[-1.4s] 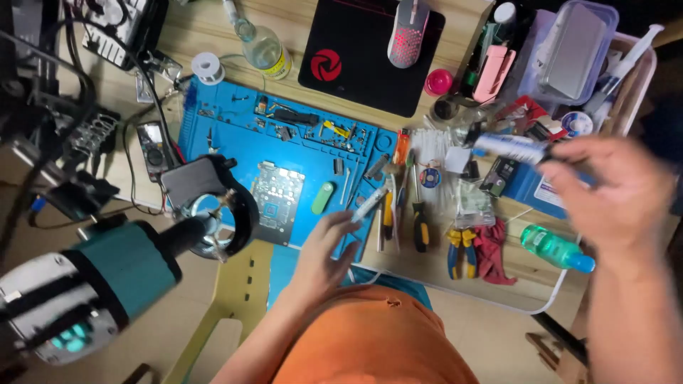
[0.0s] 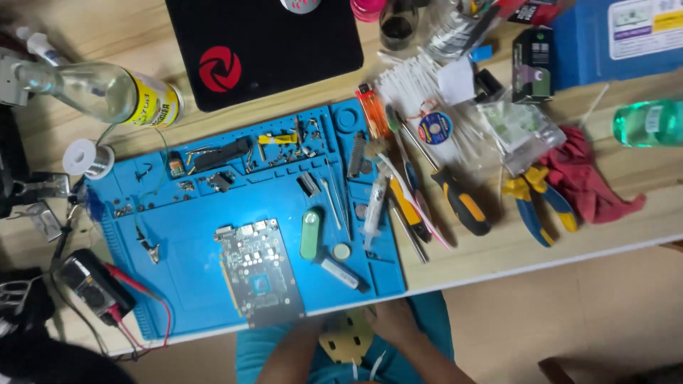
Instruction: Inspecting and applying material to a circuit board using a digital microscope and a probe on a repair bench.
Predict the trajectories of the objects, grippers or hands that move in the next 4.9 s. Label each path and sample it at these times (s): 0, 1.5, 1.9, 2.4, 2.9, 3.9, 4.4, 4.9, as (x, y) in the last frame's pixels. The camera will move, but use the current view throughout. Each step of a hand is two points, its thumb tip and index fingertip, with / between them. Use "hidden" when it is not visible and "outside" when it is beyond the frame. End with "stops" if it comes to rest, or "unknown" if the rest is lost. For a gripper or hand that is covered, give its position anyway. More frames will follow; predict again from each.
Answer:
green oblong UV lamp: (311, 234) (296, 213) (254, 180) hidden hidden hidden hidden (211, 161)
graphics card circuit board: (259, 273) (259, 273) (259, 273) (258, 277) (264, 273) (271, 279) (274, 276) (267, 278)
yellow plastic stool: (346, 335) (275, 338) stops
left hand: (341, 303)/(344, 287) (259, 348)/(262, 329) (239, 363)/(216, 319) (258, 343)/(219, 296) (268, 335)/(225, 287) (273, 342)/(237, 292) (273, 340)/(236, 293) (271, 337)/(237, 286)
right hand: (361, 310)/(363, 283) (280, 224)/(302, 196) (271, 231)/(298, 235) (207, 240)/(223, 246) (289, 333)/(287, 312) (293, 336)/(296, 318) (299, 326)/(303, 308) (290, 335)/(297, 314)

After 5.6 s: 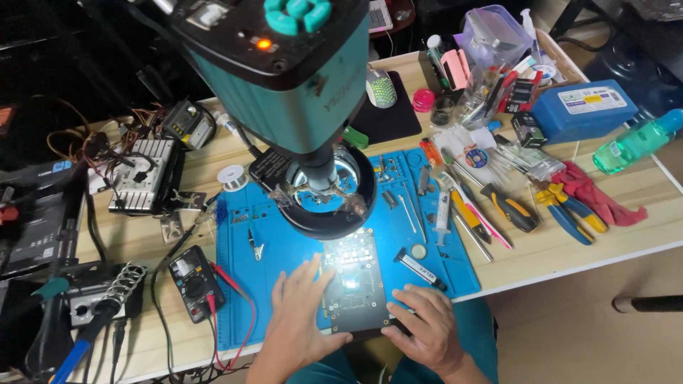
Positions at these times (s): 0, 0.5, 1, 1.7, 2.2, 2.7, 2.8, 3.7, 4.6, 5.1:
teal digital microscope with ring light: (299, 96) (299, 96) (299, 96) (311, 154) (325, 167) (321, 165) (322, 166) (330, 160) (334, 156) (336, 155)
left hand: (352, 341)/(334, 271) (354, 343)/(333, 274) (276, 298)/(264, 273) (329, 188)/(326, 186) (330, 192)/(330, 187) (340, 205)/(312, 179) (336, 208)/(311, 180) (340, 203)/(321, 183) (348, 202)/(314, 176) (344, 202)/(316, 175)

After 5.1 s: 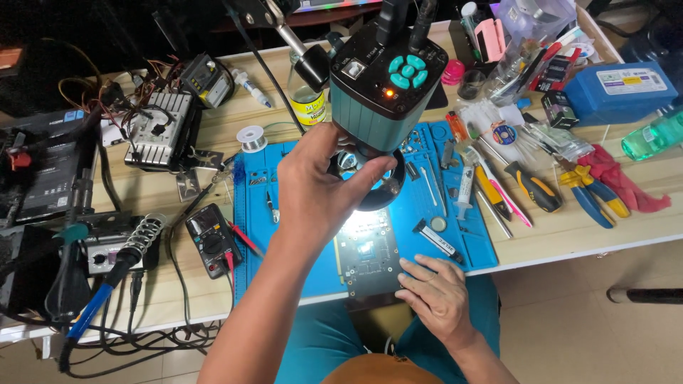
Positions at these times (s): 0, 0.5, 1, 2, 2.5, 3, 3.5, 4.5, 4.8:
graphics card circuit board: (368, 257) (369, 257) (369, 258) (369, 256) (370, 256) (368, 255) (367, 253) (373, 248) (379, 247)
left hand: (390, 162)/(362, 130) (396, 162)/(361, 132) (396, 164)/(358, 133) (397, 163)/(360, 128) (395, 175)/(343, 125) (354, 272)/(330, 240) (373, 306)/(349, 253) (372, 303)/(349, 253) (372, 298)/(349, 251)
right hand: (398, 291)/(398, 277) (398, 290)/(398, 278) (398, 290)/(398, 278) (397, 291)/(398, 277) (398, 290)/(399, 278) (398, 290)/(400, 277) (399, 291)/(400, 277) (413, 294)/(414, 280) (449, 258)/(459, 243)

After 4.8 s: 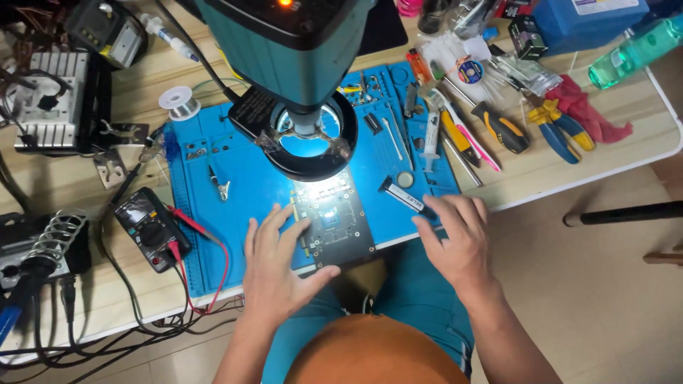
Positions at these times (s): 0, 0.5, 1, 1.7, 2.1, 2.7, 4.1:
black syringe tube with white label: (407, 198) (389, 240) (364, 275) (357, 266) (362, 200) (372, 139) (372, 139)
graphics card circuit board: (333, 219) (347, 222) stops
silver craft knife: (461, 161) (461, 161) (461, 161) (461, 161) (460, 156) (478, 187) (413, 230)
red cloth: (585, 111) (585, 111) (585, 111) (585, 111) (585, 111) (585, 111) (657, 93)
left hand: (338, 268)/(309, 221) (370, 267)/(367, 235) (370, 288)/(368, 270) (365, 280)/(365, 252) (371, 199)/(377, 181) (372, 165)/(349, 125) (406, 244)/(426, 234)
right hand: (415, 215)/(424, 199) (406, 252)/(409, 229) (387, 283)/(383, 266) (412, 268)/(411, 266) (473, 177)/(477, 172) (490, 215)/(489, 210) (679, 89)/(681, 87)

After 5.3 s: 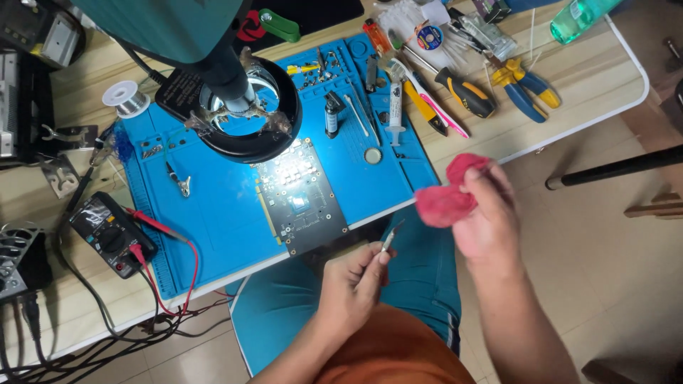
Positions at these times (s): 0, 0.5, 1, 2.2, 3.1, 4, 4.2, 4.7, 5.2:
black syringe tube with white label: (332, 115) (332, 115) (332, 115) (332, 115) (344, 223) (327, 286) (325, 284) (310, 280) (280, 250)
silver craft knife: (386, 243) (384, 244) (375, 224) (365, 181) (355, 185) stops
red cloth: (451, 194) (395, 229) (515, 84) (457, 86) stops
small black cap: hidden hidden hidden hidden hidden (346, 282) (343, 275) (387, 180) (386, 170)
left hand: (385, 254)/(397, 260) (384, 251)/(390, 270) (374, 237)/(387, 234) (332, 133)/(314, 96) (356, 237)/(351, 218) (352, 294)/(351, 278) (349, 293)/(348, 280) (336, 294)/(335, 270) (294, 262)/(299, 245)
right hand: (473, 176)/(467, 171) (393, 226)/(389, 223) (512, 87)/(514, 81) (380, 198)/(376, 188) (358, 214)/(363, 202) (354, 276)/(338, 273) (341, 287)/(349, 270) (387, 185)/(385, 175) (363, 208)/(371, 191)

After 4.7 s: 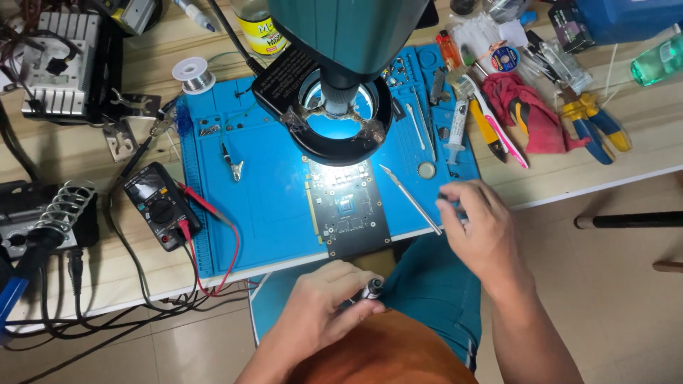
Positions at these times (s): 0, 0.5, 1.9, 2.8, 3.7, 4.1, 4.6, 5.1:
black syringe tube with white label: (368, 290) (341, 255) (298, 224) (323, 214) (362, 225) (366, 228) (365, 228) (354, 224)
silver craft knife: (411, 199) (413, 198) (452, 235) (373, 241) (403, 249) (407, 252) (407, 253) (393, 253)
left hand: (384, 307)/(382, 282) (347, 267)/(350, 250) (315, 233)/(302, 208) (338, 221)/(330, 196) (382, 236)/(373, 208) (383, 239)/(376, 212) (385, 239)/(377, 212) (375, 238)/(368, 215)
right hand: (443, 203)/(443, 193) (411, 221)/(423, 206) (450, 243)/(438, 225) (391, 252)/(372, 232) (391, 240)/(382, 235) (395, 241)/(385, 237) (392, 240)/(383, 238) (385, 256)/(382, 248)

